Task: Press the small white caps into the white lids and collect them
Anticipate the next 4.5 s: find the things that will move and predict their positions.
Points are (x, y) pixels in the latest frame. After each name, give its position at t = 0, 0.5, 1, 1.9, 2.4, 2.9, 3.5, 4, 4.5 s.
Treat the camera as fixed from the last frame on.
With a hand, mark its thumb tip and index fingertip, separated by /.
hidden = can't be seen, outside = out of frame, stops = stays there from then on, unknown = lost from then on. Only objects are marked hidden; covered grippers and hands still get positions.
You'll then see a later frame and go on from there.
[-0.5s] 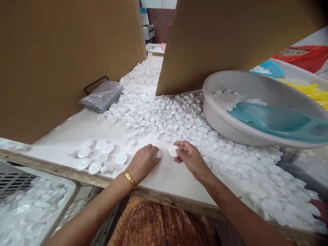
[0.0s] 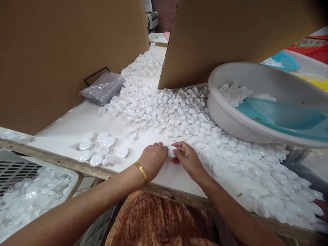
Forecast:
white round lid: (172, 151) (173, 150) (166, 151) (163, 152) hidden hidden hidden (126, 157) (126, 157)
white round lid: hidden hidden hidden hidden hidden hidden hidden (193, 147) (175, 149)
left hand: (160, 154)/(163, 154) (157, 155)/(159, 154) (159, 150)/(161, 149) (163, 151)/(160, 152) (163, 132)/(162, 125) (172, 134)/(177, 119) (132, 134)/(133, 129) (176, 145)/(181, 139) (160, 153)/(167, 146)
right hand: (174, 149)/(173, 147) (175, 149)/(175, 145) (168, 152)/(166, 147) (166, 158)/(164, 142) (165, 155)/(166, 148) (167, 155)/(168, 142) (199, 155)/(197, 154) (199, 150)/(199, 153) (177, 148)/(178, 150)

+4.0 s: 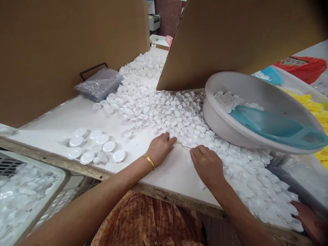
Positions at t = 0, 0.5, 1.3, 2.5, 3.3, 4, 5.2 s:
white round lid: (188, 149) (171, 150) (167, 146) (159, 155) (153, 154) (153, 157) hidden
small white cap: hidden (161, 152) (160, 148) (155, 155) hidden hidden hidden
left hand: (172, 147)/(176, 141) (155, 154)/(162, 147) (158, 153)/(162, 149) (154, 158)/(156, 154) (154, 150)/(154, 151) (156, 154)/(156, 154) (161, 140)/(167, 126)
right hand: (194, 152)/(193, 155) (172, 149)/(174, 151) (172, 145)/(170, 147) (164, 152)/(162, 153) (157, 162)/(157, 150) (160, 160)/(156, 150) (158, 163)/(162, 141)

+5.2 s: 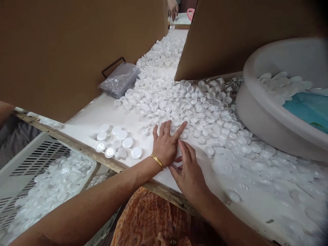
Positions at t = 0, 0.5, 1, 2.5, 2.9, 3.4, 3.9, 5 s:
white round lid: hidden hidden hidden (176, 150) (173, 150) (173, 152) (173, 154) (168, 148)
left hand: (178, 139)/(185, 123) (175, 139)/(180, 122) (149, 134)/(150, 128) (169, 145)/(168, 153) (173, 150)/(171, 150) (173, 151)/(168, 153) (172, 153)/(168, 156) (171, 146)/(166, 149)
right hand: (174, 164)/(178, 141) (172, 163)/(169, 144) (172, 176)/(166, 167) (179, 148)/(178, 146) (175, 148)/(177, 147) (175, 150)/(175, 149) (175, 153)/(174, 150) (173, 160)/(172, 149)

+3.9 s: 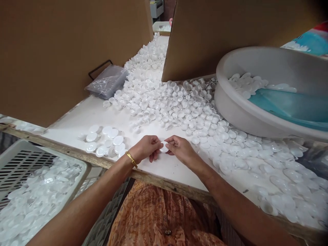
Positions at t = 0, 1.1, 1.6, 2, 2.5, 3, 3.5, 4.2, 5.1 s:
white round lid: (164, 146) (159, 141) (161, 145) (160, 146) (154, 151) (147, 157) (140, 163) hidden (132, 158)
white round lid: hidden hidden hidden hidden hidden hidden hidden (204, 153) (177, 149)
small white cap: hidden hidden hidden hidden hidden hidden hidden (170, 139) (171, 150)
left hand: (163, 146)/(160, 148) (162, 138)/(158, 142) (161, 143)/(157, 145) (161, 141)/(156, 136) (173, 127)/(179, 114) (170, 127)/(170, 114) (137, 132)/(134, 126) (159, 147)/(162, 133) (169, 153)/(171, 148)
right hand: (166, 145)/(165, 143) (164, 152)/(163, 143) (162, 148)/(164, 147) (163, 152)/(161, 139) (167, 150)/(171, 132) (164, 153)/(163, 142) (138, 168)/(134, 156) (206, 156)/(206, 150) (184, 152)/(180, 151)

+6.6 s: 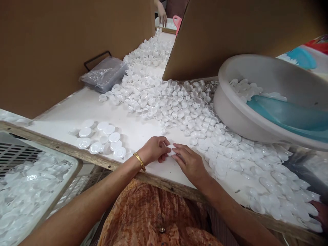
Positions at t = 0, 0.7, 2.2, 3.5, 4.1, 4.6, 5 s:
white round lid: (172, 150) hidden (121, 146) stops
white round lid: hidden hidden (207, 148) (175, 158) (174, 157) hidden hidden
left hand: (172, 150)/(171, 150) (185, 138)/(191, 125) (182, 157)/(179, 150) (176, 155)/(175, 156) (172, 142)/(174, 142) (185, 146)/(189, 137) (184, 141)/(191, 131)
right hand: (175, 156)/(171, 151) (177, 154)/(176, 136) (205, 150)/(207, 144) (185, 169)/(176, 161) (181, 165)/(175, 162) (178, 165)/(182, 155) (179, 164)/(183, 152)

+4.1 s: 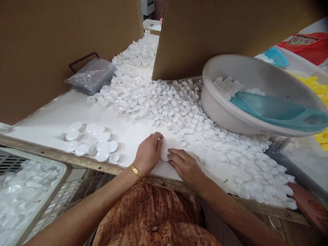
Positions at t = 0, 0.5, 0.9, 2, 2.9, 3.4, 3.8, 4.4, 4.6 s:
white round lid: (166, 154) hidden hidden (126, 148) stops
white round lid: hidden hidden hidden (189, 145) (172, 147) (160, 145) (159, 146) hidden hidden
small white cap: hidden hidden hidden (176, 135) (159, 144) hidden hidden hidden hidden
left hand: (162, 140)/(164, 140) (175, 143)/(180, 134) (175, 139)/(181, 129) (172, 140)/(175, 139) (157, 143)/(162, 134) (158, 145)/(158, 145) (159, 144)/(159, 143) (160, 134)/(161, 129) (160, 137)/(164, 128)
right hand: (171, 162)/(166, 159) (169, 162)/(172, 152) (170, 161)/(173, 149) (190, 146)/(187, 147) (174, 145)/(173, 143) (161, 145)/(163, 143) (160, 144)/(164, 143) (151, 157)/(156, 155) (152, 159)/(156, 154)

